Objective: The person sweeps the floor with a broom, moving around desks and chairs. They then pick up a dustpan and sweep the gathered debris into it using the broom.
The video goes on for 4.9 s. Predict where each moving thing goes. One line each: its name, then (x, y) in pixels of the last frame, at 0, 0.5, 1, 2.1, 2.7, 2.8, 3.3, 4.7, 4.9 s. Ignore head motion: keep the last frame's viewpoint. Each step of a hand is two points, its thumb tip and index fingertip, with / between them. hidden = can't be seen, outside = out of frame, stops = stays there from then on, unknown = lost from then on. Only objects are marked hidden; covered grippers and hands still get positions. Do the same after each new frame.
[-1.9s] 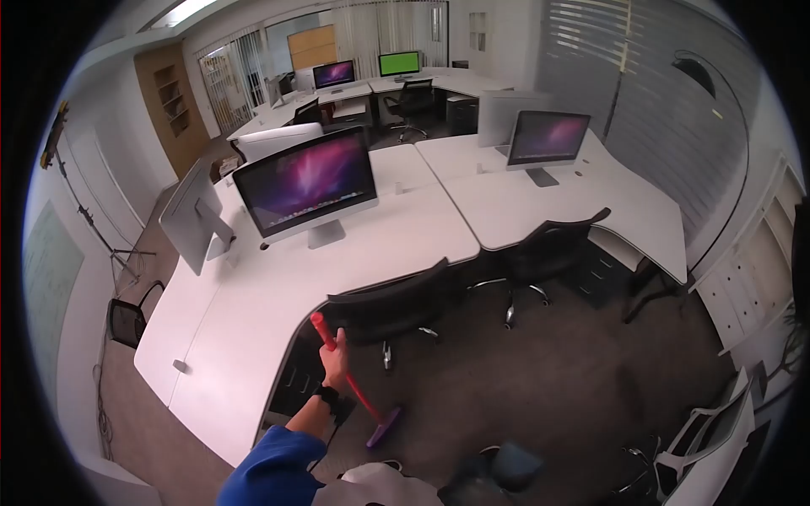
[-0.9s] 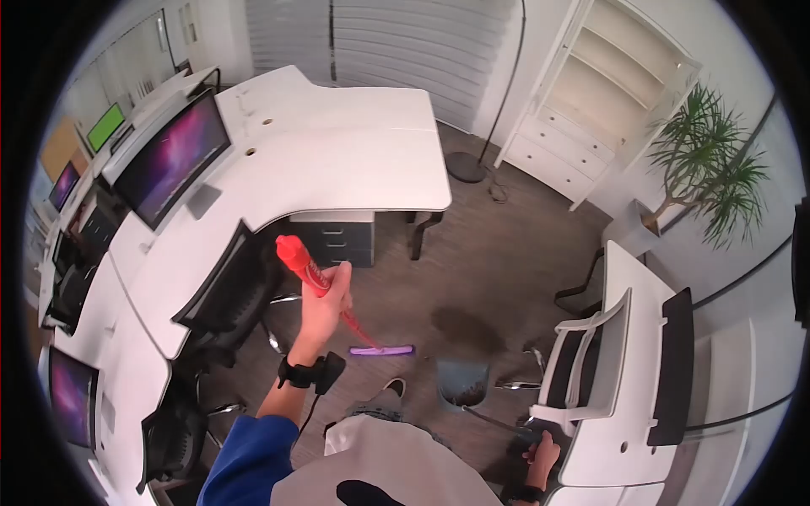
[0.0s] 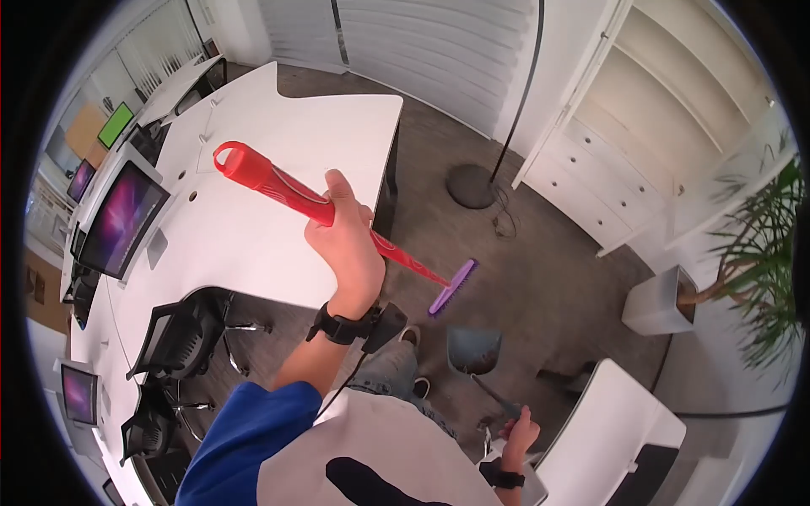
red broom with purple head: (386, 249) (426, 73) (435, 27) (354, 13) (316, 12) (307, 14) (274, 13) (216, 39) (215, 38)
blue-gray long-handled dustpan: (473, 353) (485, 242) (472, 161) (425, 99) (390, 92) (384, 92) (331, 77) (264, 95) (262, 93)
left hand: (332, 173)/(353, 212) (394, 47)/(404, 64) (413, 8)/(418, 18) (339, 10)/(346, 14) (303, 8)/(310, 11) (295, 12)/(302, 14) (264, 13)/(269, 14) (203, 32)/(208, 32) (202, 30)/(206, 31)
right hand: (528, 408)/(511, 425) (553, 212)/(548, 228) (521, 113)/(519, 120) (440, 35)/(441, 37) (389, 33)/(389, 32) (379, 32)/(379, 32) (331, 23)/(332, 23) (250, 50)/(249, 49) (248, 51)/(246, 51)

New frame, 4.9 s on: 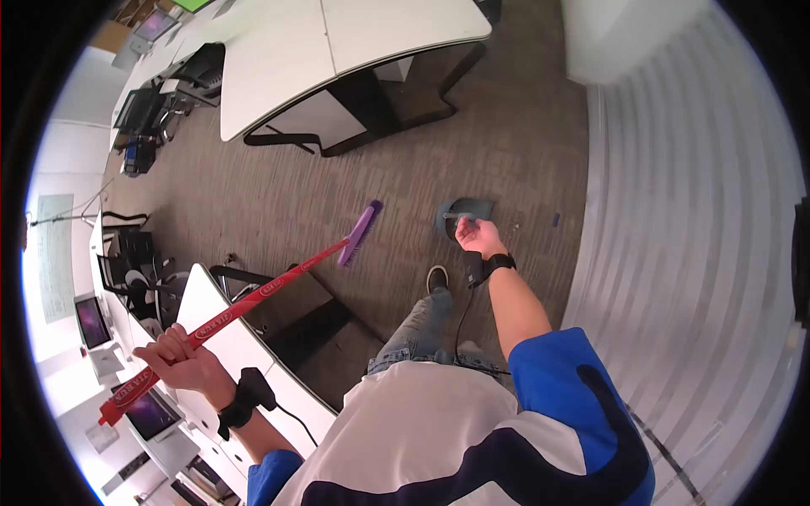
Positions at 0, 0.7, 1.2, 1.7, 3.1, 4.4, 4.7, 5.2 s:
red broom with purple head: (259, 295) (441, 83) (625, 250) (599, 280) (545, 252) (526, 238) (490, 220) (559, 238)
left hand: (136, 349)/(168, 365) outside/(341, 59) (660, 253)/(654, 252) (470, 174)/(450, 179) (481, 192)/(478, 192) (466, 201)/(466, 201) (461, 207)/(466, 202) (467, 203)/(463, 202)
right hand: (477, 220)/(469, 218) (620, 319)/(608, 321) (623, 218)/(607, 220) (594, 273)/(595, 278) (547, 244)/(544, 246) (531, 229)/(526, 231) (497, 223)/(492, 226) (564, 228)/(559, 229)

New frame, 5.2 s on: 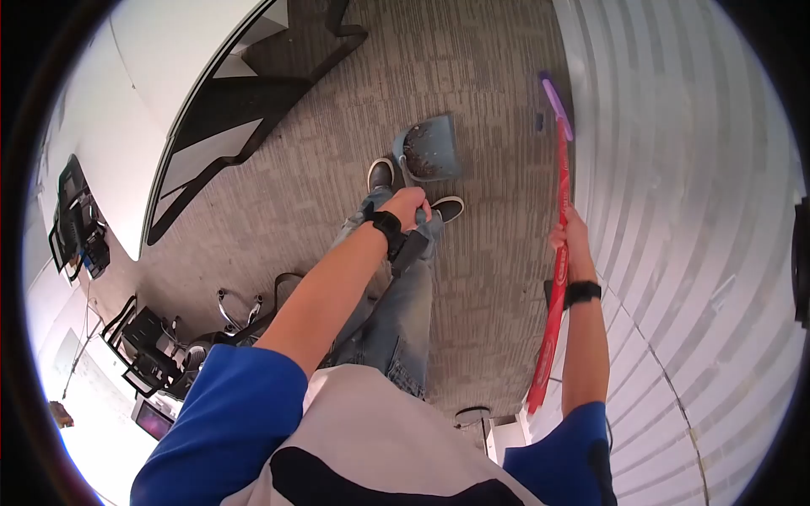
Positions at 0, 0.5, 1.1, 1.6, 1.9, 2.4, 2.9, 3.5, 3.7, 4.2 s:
red broom with purple head: (563, 221) (491, 252) (536, 235) (468, 260) (537, 232) (452, 263) (562, 231) (468, 273) (492, 287) (545, 250)
blue-gray long-handled dustpan: (428, 149) (429, 148) (429, 150) (426, 149) (428, 149) (427, 151) (433, 148) (430, 153) (434, 153) (407, 141)
left hand: (424, 205)/(418, 208) (427, 205)/(420, 212) (424, 204)/(416, 206) (426, 202)/(420, 212) (428, 199)/(420, 211) (423, 211)/(418, 213) (425, 195)/(418, 201) (427, 199)/(422, 205) (417, 203)/(412, 211) (316, 303)/(299, 310)
right hand: (569, 208)/(561, 204) (495, 264)/(491, 255) (538, 234)/(535, 226) (481, 306)/(479, 292) (537, 250)/(535, 240) (461, 306)/(459, 294) (565, 228)/(562, 222) (475, 315)/(474, 301) (497, 344)/(496, 327) (544, 274)/(550, 255)

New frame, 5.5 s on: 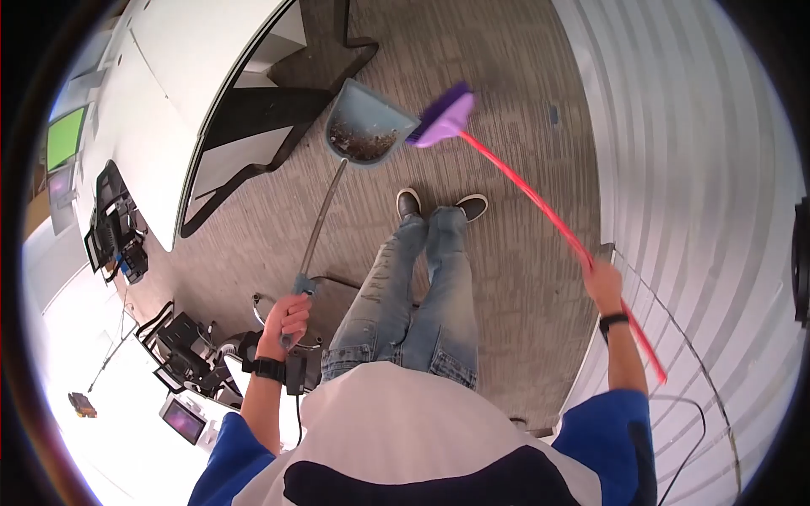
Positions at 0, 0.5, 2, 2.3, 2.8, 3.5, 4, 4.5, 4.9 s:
red broom with purple head: (551, 215) (544, 199) (585, 240) (582, 270) (582, 257) (546, 186) (549, 151) (574, 162) (552, 138)
blue-gray long-handled dustpan: (366, 126) (309, 148) (396, 103) (502, 48) (615, 34) (625, 57) (626, 54) (626, 47) (620, 44)
small blue piece of litter: (553, 115) (553, 115) (553, 115) (553, 115) (553, 115) (553, 115) (570, 93) (570, 89) (564, 90)
left hand: (301, 296)/(290, 307) (278, 321)/(271, 333) (310, 281)/(296, 293) (373, 153)/(358, 166) (563, 20)/(564, 18) (595, 35)/(603, 34) (600, 33)/(603, 33) (594, 25)/(605, 28) (592, 27)/(597, 28)
right hand: (584, 258)/(594, 270) (565, 213)/(580, 223) (609, 312)/(607, 328) (572, 343)/(558, 359) (553, 285)/(532, 295) (520, 190)/(500, 203) (526, 162)/(503, 177) (551, 180)/(530, 196) (530, 143)/(509, 159)

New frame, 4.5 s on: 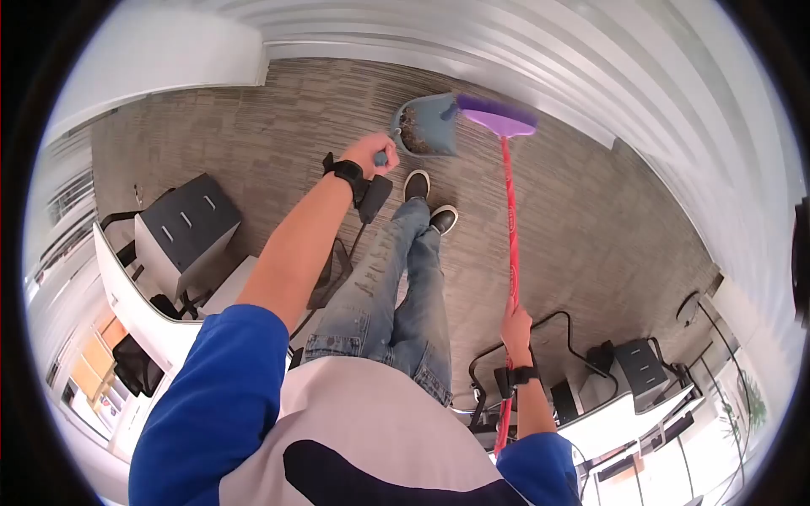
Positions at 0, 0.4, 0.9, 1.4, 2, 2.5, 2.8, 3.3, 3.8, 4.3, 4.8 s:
red broom with purple head: (514, 247) (485, 247) (530, 243) (492, 256) (517, 238) (534, 242) (517, 240) (521, 242) (537, 294) (535, 289) (536, 278)
blue-gray long-handled dustpan: (425, 126) (421, 126) (429, 126) (428, 127) (427, 127) (420, 123) (413, 119) (404, 118) (392, 129) (388, 121) (400, 112)
small blue piece of litter: (449, 111) (448, 113) (426, 141) stops
left hand: (391, 162)/(397, 151) (393, 160)/(395, 152) (395, 146)/(383, 151) (399, 150)/(386, 154) (397, 154)/(386, 159) (394, 154)/(388, 160) (395, 155)/(387, 160) (392, 156)/(387, 161) (391, 177)/(388, 174) (389, 177)/(384, 163) (394, 182)/(392, 176)
right hand: (510, 299)/(510, 313) (477, 286)/(479, 302) (526, 296)/(521, 312) (496, 303)/(489, 326) (509, 273)/(507, 290) (534, 293)/(529, 315) (512, 278)/(514, 296) (525, 299)/(520, 321) (540, 316)/(534, 334) (538, 315)/(536, 330) (539, 301)/(537, 320)

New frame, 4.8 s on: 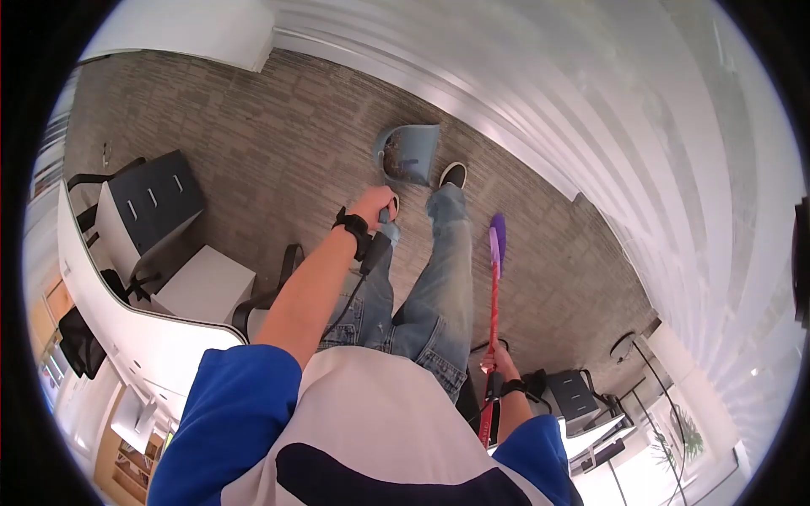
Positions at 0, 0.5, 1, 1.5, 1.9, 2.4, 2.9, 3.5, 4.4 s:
red broom with purple head: (494, 316) (507, 322) (496, 299) (434, 306) (480, 305) (491, 325) (536, 364) (557, 344) (457, 370)
blue-gray long-handled dustpan: (409, 153) (410, 161) (395, 181) (397, 193) (394, 191) (395, 194) (403, 211) (400, 218) (374, 192)
left hand: (389, 218)/(389, 213) (389, 194)/(381, 202) (375, 214)/(370, 215) (379, 226)/(381, 219) (372, 233)/(375, 221) (370, 221)/(364, 225) (367, 248)/(363, 253) (373, 211)/(384, 206) (374, 210)/(389, 202)
right hand: (494, 336)/(491, 353) (507, 358)/(495, 375) (497, 309)/(488, 326) (439, 322)/(435, 343) (490, 337)/(484, 358) (487, 356)/(489, 350) (552, 435)/(552, 411) (588, 348)/(576, 362) (546, 469)/(528, 474)

